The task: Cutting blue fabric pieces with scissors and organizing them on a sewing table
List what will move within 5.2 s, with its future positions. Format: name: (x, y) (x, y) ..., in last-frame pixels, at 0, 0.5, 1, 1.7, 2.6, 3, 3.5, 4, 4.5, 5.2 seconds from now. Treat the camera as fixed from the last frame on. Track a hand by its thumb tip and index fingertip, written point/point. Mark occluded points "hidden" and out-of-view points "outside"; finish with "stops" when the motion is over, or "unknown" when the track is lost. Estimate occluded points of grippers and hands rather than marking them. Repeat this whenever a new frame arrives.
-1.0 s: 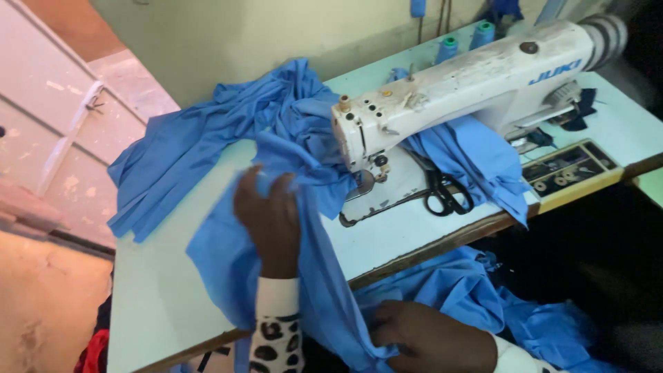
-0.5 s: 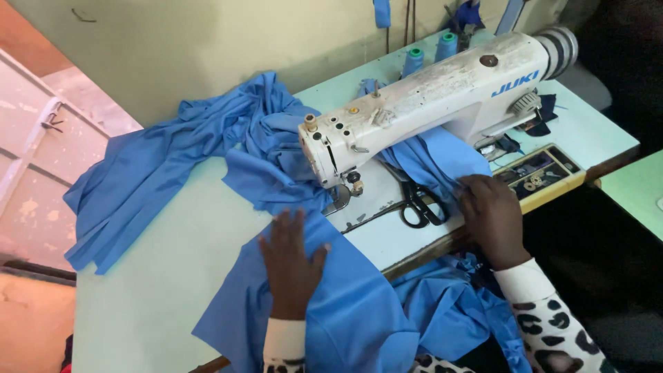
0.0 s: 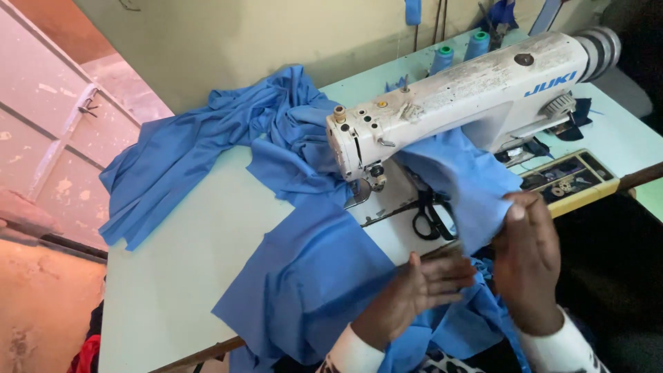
large blue garment panel: (306, 271) (306, 271) (306, 271) (306, 271) (306, 271) (298, 286) (278, 264) (278, 264) (284, 278) (285, 277)
small blue fabric piece: (471, 189) (329, 307) (345, 314) outside (352, 308) (354, 302) (368, 324) (314, 324) (367, 300) (378, 307)
small blue fabric piece: hidden (445, 224) (445, 224) (447, 160) (471, 163) stops
left hand: (411, 249)/(468, 263) (286, 277)/(296, 236) (246, 293)/(260, 260) (323, 333)/(340, 346) (333, 250)/(325, 254) (314, 203)/(314, 190) (369, 318)/(368, 312) (298, 288)/(292, 281) (348, 232)/(352, 236) (369, 253)/(364, 242)
right hand: (519, 204)/(502, 217) (457, 313)/(454, 329) (491, 271)/(486, 268) (477, 157)/(470, 138) (365, 290)/(370, 298) (378, 300)/(392, 312) (392, 301)/(391, 314) (368, 340)/(357, 342) (395, 299)/(397, 304) (400, 300)/(402, 291)

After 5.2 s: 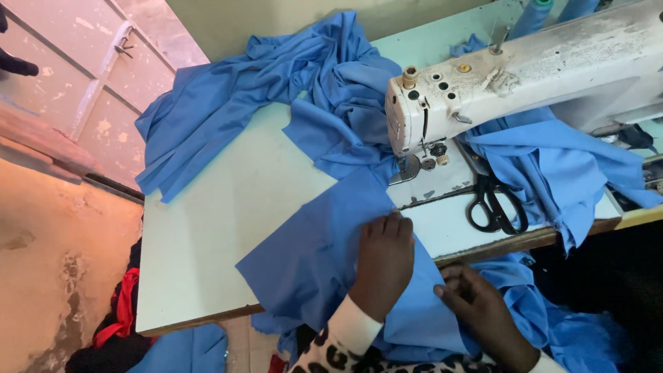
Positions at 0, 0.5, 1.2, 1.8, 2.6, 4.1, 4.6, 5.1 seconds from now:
large blue garment panel: (321, 254) (331, 242) (335, 226) (333, 227) (336, 210) (332, 215) (328, 201) (353, 192)
small blue fabric piece: (420, 300) (458, 244) (456, 236) (451, 238) (403, 218) (399, 212) (399, 202) (377, 190)
left hand: (411, 237)/(408, 225) (425, 205)/(414, 178) (423, 192)/(413, 164) (419, 195)/(415, 168) (422, 251)/(419, 221) (414, 227)/(419, 208) (398, 187)/(409, 174) (384, 162)/(397, 165)
right hand: (437, 289)/(440, 279) (521, 193)/(519, 183) (599, 151)/(628, 112) (614, 155)/(628, 120) (429, 275)/(431, 260) (428, 260)/(422, 230) (415, 208)/(406, 190) (592, 132)/(623, 106)

